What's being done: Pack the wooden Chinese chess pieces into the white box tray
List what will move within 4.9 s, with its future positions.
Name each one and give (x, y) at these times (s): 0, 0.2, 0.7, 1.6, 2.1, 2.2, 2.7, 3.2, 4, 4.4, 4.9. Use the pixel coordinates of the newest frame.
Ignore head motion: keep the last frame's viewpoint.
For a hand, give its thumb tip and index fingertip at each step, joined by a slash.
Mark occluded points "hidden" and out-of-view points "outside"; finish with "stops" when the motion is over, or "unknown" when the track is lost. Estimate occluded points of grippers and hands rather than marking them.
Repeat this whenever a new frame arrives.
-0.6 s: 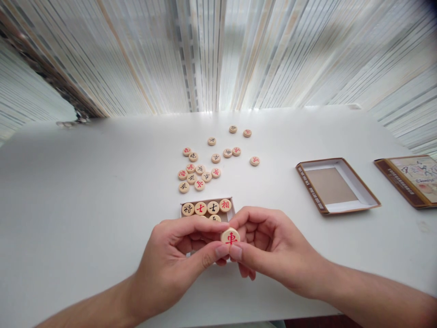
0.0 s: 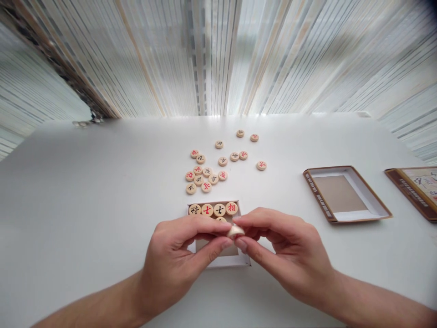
round wooden chess piece with red 車: (236, 233) (236, 239) (233, 237) (233, 231) (232, 233) (231, 232) (233, 231) (236, 231) (237, 245) (240, 252) (240, 250)
left hand: (226, 239)/(234, 229) (230, 242)/(236, 235) (238, 248)/(244, 232) (234, 240)/(239, 218) (231, 245)/(241, 222) (229, 243)/(239, 221) (229, 239)/(236, 221) (232, 239)/(241, 224) (238, 256)/(246, 232) (243, 265)/(258, 246) (241, 262)/(258, 238)
right hand: (237, 242)/(232, 227) (235, 247)/(229, 229) (232, 258)/(234, 237) (234, 250)/(234, 227) (233, 244)/(226, 219) (233, 240)/(226, 219) (235, 241)/(233, 224) (233, 247)/(231, 236) (230, 274)/(234, 249) (232, 259)/(242, 256) (233, 270)/(242, 255)

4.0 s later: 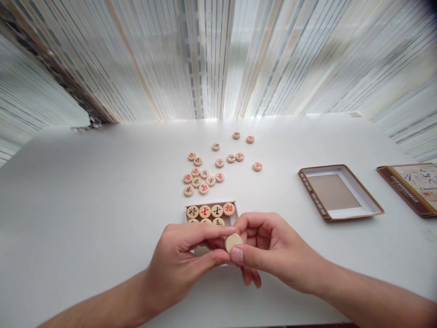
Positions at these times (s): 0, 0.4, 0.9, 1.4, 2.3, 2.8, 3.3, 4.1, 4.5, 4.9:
round wooden chess piece with red 車: (234, 244) (236, 251) (236, 249) (233, 242) (228, 238) (232, 264) (232, 235) (232, 226) (231, 224) (228, 223)
left hand: (235, 255)/(242, 231) (240, 263)/(254, 244) (238, 261)/(253, 237) (233, 244)/(245, 233) (230, 234)/(247, 236) (231, 243)/(238, 278) (198, 214)/(212, 226) (199, 217)/(211, 230) (199, 214)/(209, 230) (188, 198)/(197, 203)
right hand: (226, 271)/(231, 248) (228, 257)/(239, 255) (229, 268)/(239, 254) (224, 272)/(233, 249) (233, 247)/(223, 230) (238, 263)/(231, 259) (234, 237)/(233, 234) (237, 232)/(233, 233) (237, 231)/(230, 232) (244, 206)/(239, 207)

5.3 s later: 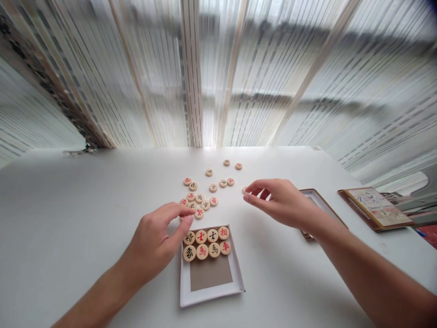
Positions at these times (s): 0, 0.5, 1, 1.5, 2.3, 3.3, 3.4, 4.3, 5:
round wooden chess piece with red 車: (214, 201) (214, 201) (214, 201) (214, 201) (223, 203) (200, 217) (200, 218) (200, 220) (199, 214)
left hand: (192, 216)/(195, 217) (171, 185)/(174, 187) (177, 195)/(180, 195) (177, 200)/(181, 200) (180, 199)/(183, 202) (203, 218)/(205, 218) (202, 218)/(205, 218) (206, 218)/(210, 214) (205, 220)/(207, 205)
right hand: (246, 195)/(246, 199) (239, 173)/(240, 179) (221, 191)/(223, 197) (233, 188)/(234, 194) (224, 206)/(221, 206) (199, 225)/(203, 217) (199, 223)/(204, 218) (198, 226)/(205, 220) (200, 217)/(197, 209)

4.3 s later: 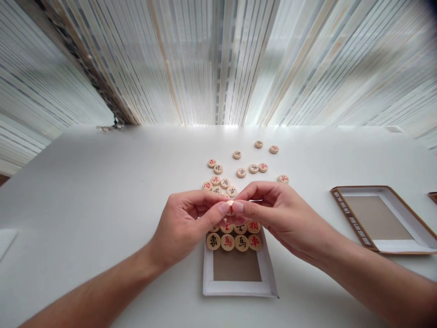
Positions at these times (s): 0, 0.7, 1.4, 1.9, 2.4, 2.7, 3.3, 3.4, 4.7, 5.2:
round wooden chess piece with red 車: (231, 208) (231, 201) (236, 209) (235, 210) (236, 209) (240, 214) (236, 210) (236, 209) (232, 203) (233, 203)
left hand: (236, 206)/(243, 202) (236, 209)/(241, 191) (234, 220)/(241, 200) (236, 224)/(243, 205) (233, 218)/(238, 201) (234, 222)/(246, 210) (234, 222)/(243, 203) (234, 222)/(242, 203) (223, 212)/(232, 201) (225, 211)/(231, 200)
right hand: (228, 215)/(235, 209) (232, 205)/(226, 194) (226, 228)/(230, 208) (227, 210)/(236, 215) (225, 233)/(235, 214) (225, 227)/(240, 225) (230, 215)/(233, 223) (230, 219)/(232, 222) (239, 210)/(223, 208) (231, 215)/(223, 189)

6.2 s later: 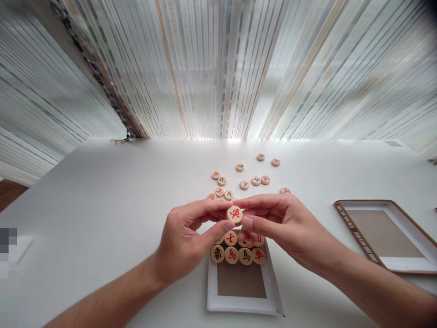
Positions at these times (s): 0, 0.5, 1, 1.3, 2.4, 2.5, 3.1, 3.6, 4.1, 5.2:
round wooden chess piece with red 車: (235, 215) (235, 212) (238, 216) (237, 215) (238, 219) (238, 218) (237, 220) (234, 226) (233, 226) (239, 228)
left hand: (234, 224)/(236, 206) (234, 218)/(238, 203) (236, 224)/(240, 205) (239, 223)/(243, 207) (236, 229)/(238, 213) (236, 228)/(239, 213) (238, 227)/(238, 214) (249, 245)/(242, 216) (246, 242)/(238, 221) (242, 240)/(246, 220)
right hand: (237, 227)/(226, 205) (239, 230)/(229, 203) (239, 231)/(231, 211) (241, 225)/(232, 207) (237, 235)/(234, 213) (238, 235)/(235, 213) (234, 234)/(228, 221) (236, 235)/(230, 228) (231, 242)/(234, 224) (234, 243)/(240, 229)

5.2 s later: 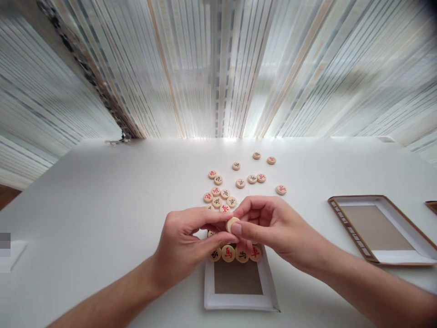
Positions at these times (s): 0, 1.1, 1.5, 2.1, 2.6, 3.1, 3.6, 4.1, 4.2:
round wooden chess piece with red 車: (234, 226) (232, 219) (232, 216) (239, 225) (236, 236) (266, 238) (261, 257) (256, 253) (256, 252)
left hand: (237, 238)/(240, 218) (229, 219)/(234, 210) (227, 215)/(231, 210) (236, 231)/(239, 221) (244, 233)/(245, 230) (216, 204)/(217, 199) (211, 201)/(211, 198) stops
right hand: (227, 242)/(234, 227) (232, 242)/(223, 208) (231, 236)/(226, 210) (238, 234)/(228, 216) (243, 244)/(230, 229) (271, 248)/(265, 242) (273, 264)/(260, 265) (265, 258)/(255, 262) (264, 258)/(255, 262)

